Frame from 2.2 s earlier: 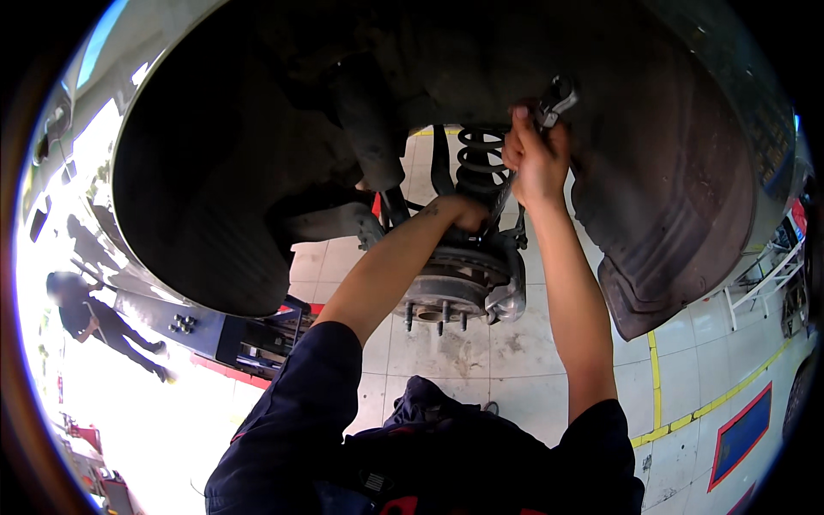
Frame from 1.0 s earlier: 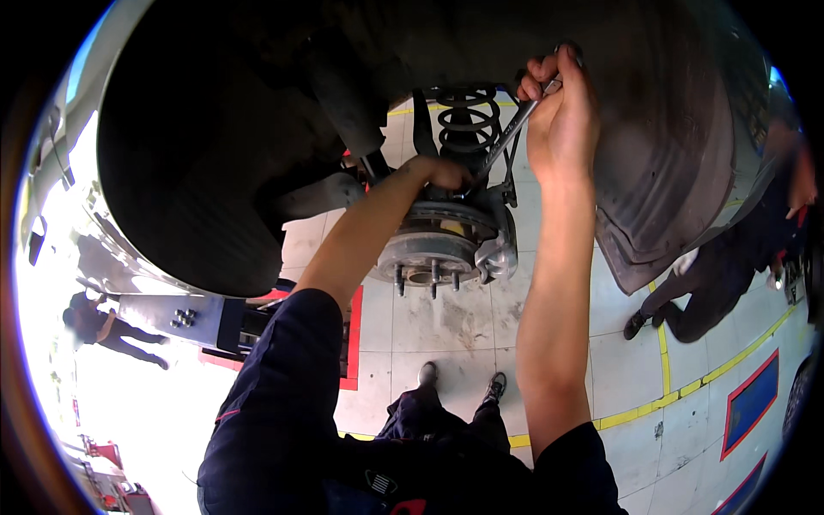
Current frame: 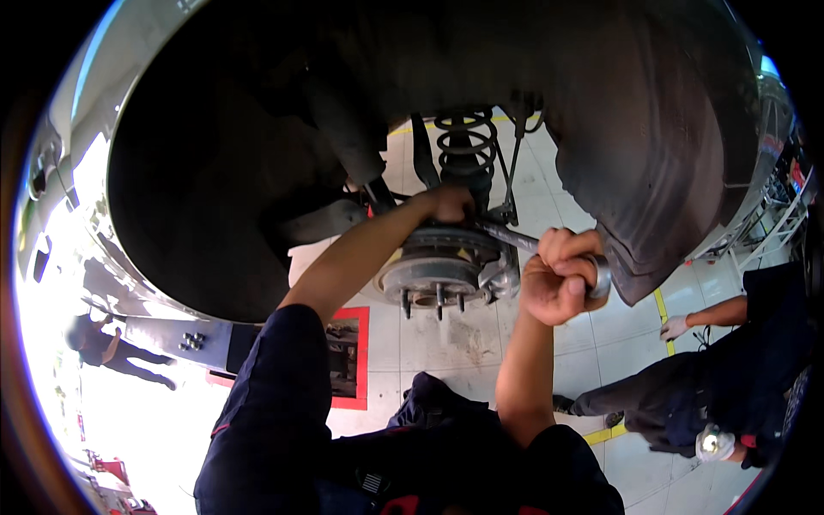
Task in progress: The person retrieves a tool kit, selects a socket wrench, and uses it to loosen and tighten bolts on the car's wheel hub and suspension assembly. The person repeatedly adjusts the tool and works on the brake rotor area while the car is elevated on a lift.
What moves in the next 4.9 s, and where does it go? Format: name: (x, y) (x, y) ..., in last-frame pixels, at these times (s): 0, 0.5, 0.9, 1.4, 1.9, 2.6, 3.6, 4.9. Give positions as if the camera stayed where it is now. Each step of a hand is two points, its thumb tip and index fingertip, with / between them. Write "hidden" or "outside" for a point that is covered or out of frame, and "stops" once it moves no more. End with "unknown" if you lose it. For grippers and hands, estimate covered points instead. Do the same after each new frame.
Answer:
long flex-head ratcheting wrench: (528, 243) (556, 216) (478, 308) (484, 509) outside hidden hidden hidden
silver combination wrench: hidden hidden outside outside outside outside (468, 136) (470, 185)
left hand: (457, 220)/(470, 215) (484, 188)/(489, 175) (485, 170)/(496, 154) (502, 501)/(523, 501) outside outside (463, 211)/(465, 210) (454, 209)/(465, 208)
right hand: (575, 284)/(556, 266) (630, 301)/(596, 281) (447, 443)/(450, 438) outside/(449, 510) outside outside (458, 158)/(449, 159) (439, 166)/(441, 151)

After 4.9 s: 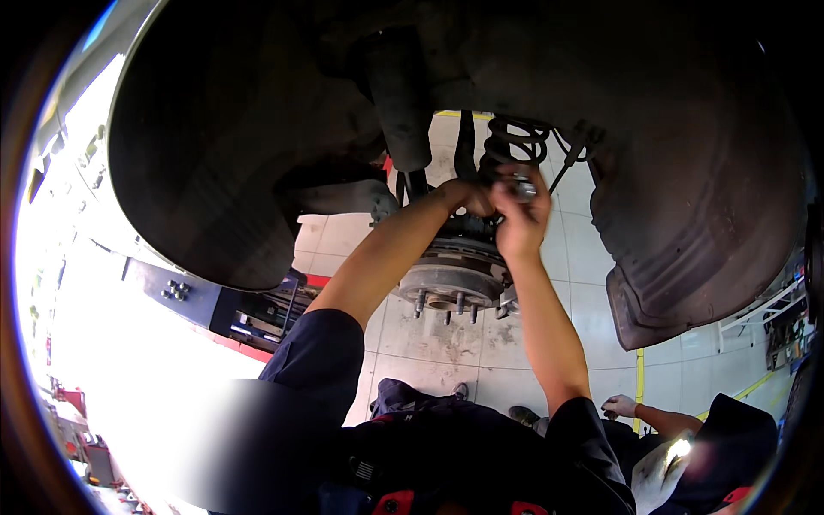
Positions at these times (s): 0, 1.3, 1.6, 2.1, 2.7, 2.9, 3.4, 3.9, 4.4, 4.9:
silver combination wrench: (512, 201) (545, 195) (553, 199) (532, 179) (525, 180) (516, 179) (521, 171) (526, 170) (527, 194) (526, 209)
left hand: (481, 214)/(490, 216) (499, 228)/(516, 219) (488, 225)/(514, 215) (485, 222)/(497, 221) (484, 215)/(492, 221) (484, 216)/(496, 227) (485, 218)/(492, 219) (480, 209)/(486, 212) (482, 214)/(493, 219) (475, 212)/(488, 220)
right hand: (496, 178)/(501, 163) (553, 146)/(572, 137) (626, 138)/(599, 143) (579, 108)/(562, 127) (548, 98)/(549, 99) (539, 97)/(541, 97) (553, 101)/(542, 111) (559, 111)/(551, 132) (574, 162)/(548, 173) (582, 179)/(561, 196)

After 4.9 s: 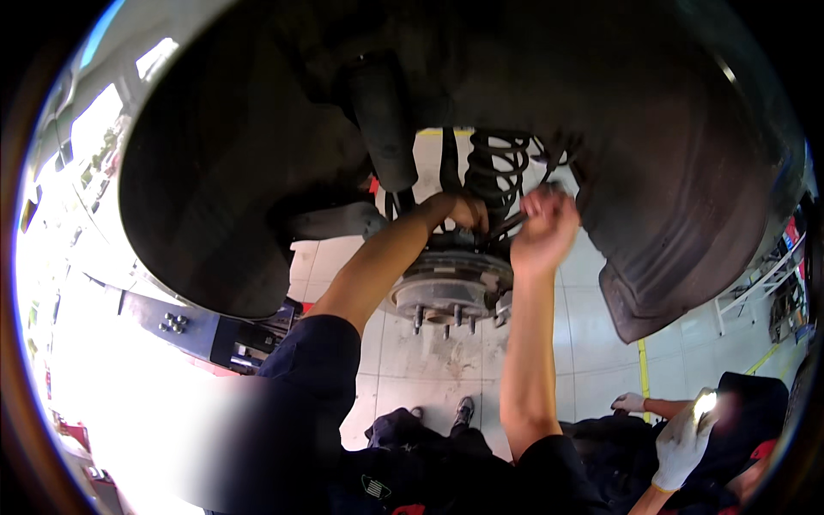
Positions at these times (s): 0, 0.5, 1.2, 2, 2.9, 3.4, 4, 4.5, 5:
long flex-head ratcheting wrench: hidden hidden hidden hidden outside outside outside (397, 365) (495, 235)
silver combination wrench: (518, 219) (515, 183) (478, 205) hidden hidden hidden hidden (432, 209) (432, 209)
left hand: (468, 227)/(480, 234) (460, 218)/(467, 212) (358, 248)/(370, 247) (386, 389)/(390, 396) (366, 422)/(360, 422) (348, 421)/(342, 421) (437, 512)/(464, 508) (399, 256)/(388, 247) (419, 245)/(436, 234)
right hand: (568, 184)/(550, 202) (539, 118)/(527, 134) (528, 185)/(532, 171) (537, 337)/(554, 322) outside outside outside (384, 510)/(402, 464) (485, 194)/(497, 187)

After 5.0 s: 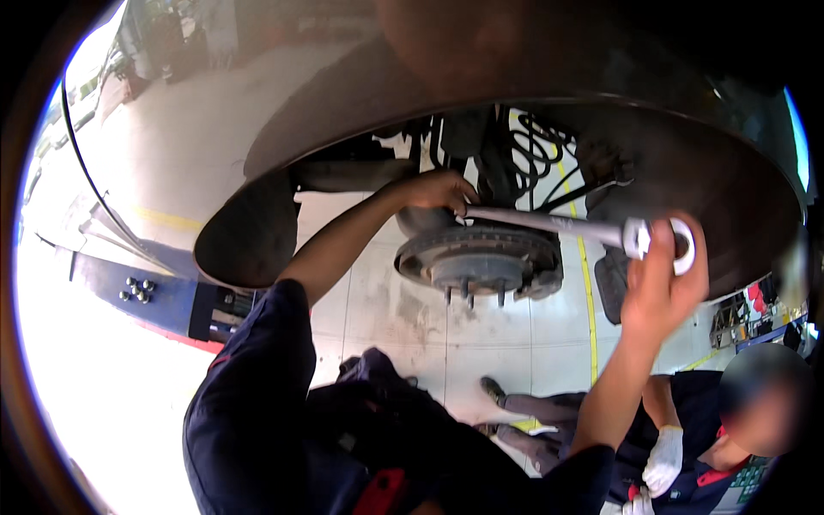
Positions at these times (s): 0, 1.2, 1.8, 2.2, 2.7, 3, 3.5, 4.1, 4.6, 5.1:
long flex-head ratcheting wrench: (566, 225) (535, 168) (499, 171) (487, 199) (510, 174) (515, 167) hidden hidden hidden hidden
silver combination wrench: (577, 193) (577, 193) (577, 193) (577, 193) (577, 193) (577, 193) (609, 215) (608, 254) (601, 214) (561, 191)
left hand: (461, 215)/(478, 205) (462, 207)/(471, 210) (465, 210)/(472, 211) (464, 219)/(470, 214) (524, 161)/(524, 149) (638, 90)/(608, 67) (627, 73)/(598, 74) (608, 52)/(585, 57) (593, 31)/(571, 33) (633, 89)/(608, 95)
right hand: (665, 229)/(660, 221) (622, 112)/(621, 111) (562, 85)/(559, 78) (556, 107)/(564, 98) (564, 117)/(560, 112) (569, 159)/(577, 141) (618, 163)/(603, 168) (621, 223)/(602, 228) (618, 168)/(601, 172) (587, 111)/(574, 105)

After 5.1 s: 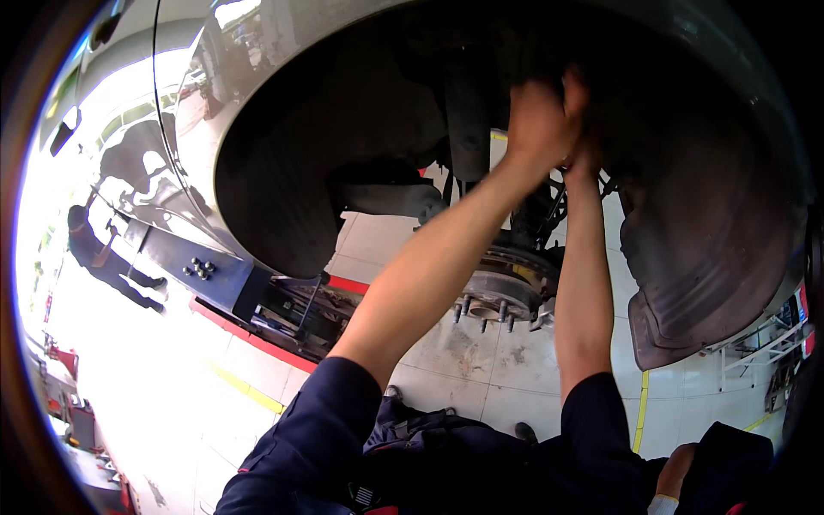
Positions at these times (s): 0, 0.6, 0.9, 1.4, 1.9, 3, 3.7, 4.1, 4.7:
silver combination wrench: (558, 209) (566, 219) (573, 225) (576, 230) (578, 234) (565, 259) (577, 252) hidden hidden
left hand: (580, 74)/(571, 92) (578, 77)/(564, 89) (571, 53)/(561, 61) (598, 104)/(582, 124) (572, 64)/(551, 58) (570, 67)/(557, 80) (559, 61)/(550, 66) (600, 125)/(576, 132) (602, 164)/(586, 149)
right hand: (597, 128)/(584, 124) (617, 141)/(602, 140) (606, 186)/(605, 195) (593, 130)/(592, 130) (613, 205)/(613, 218) (608, 224)/(606, 238) (600, 251)/(601, 261) (589, 149)/(593, 145) (599, 159)/(601, 164)

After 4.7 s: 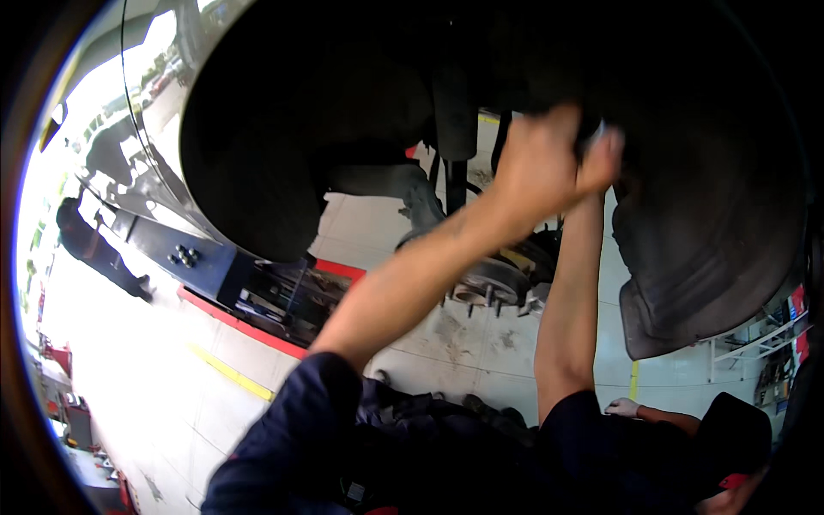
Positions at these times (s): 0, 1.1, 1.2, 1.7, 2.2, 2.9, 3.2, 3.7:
long flex-head ratcheting wrench: (600, 135) (512, 108) (511, 113) (539, 144) (585, 208) (596, 193) (574, 125) (541, 55)
silver combination wrench: hidden (569, 263) (565, 241) (552, 191) (553, 202) (554, 222) (555, 234) (557, 204)
left hand: (592, 138)/(574, 122) (518, 98)/(511, 113) (512, 127)/(503, 146) (561, 37)/(539, 24) (615, 157)/(591, 167) (622, 165)/(596, 157) (517, 37)/(513, 31) (546, 39)/(535, 50)
right hand: (588, 136)/(590, 141) (595, 266)/(596, 273) (602, 229)/(602, 242) (585, 133)/(588, 132) (576, 116)/(576, 116) (610, 149)/(595, 140) (587, 217)/(589, 226) (595, 166)/(594, 177)

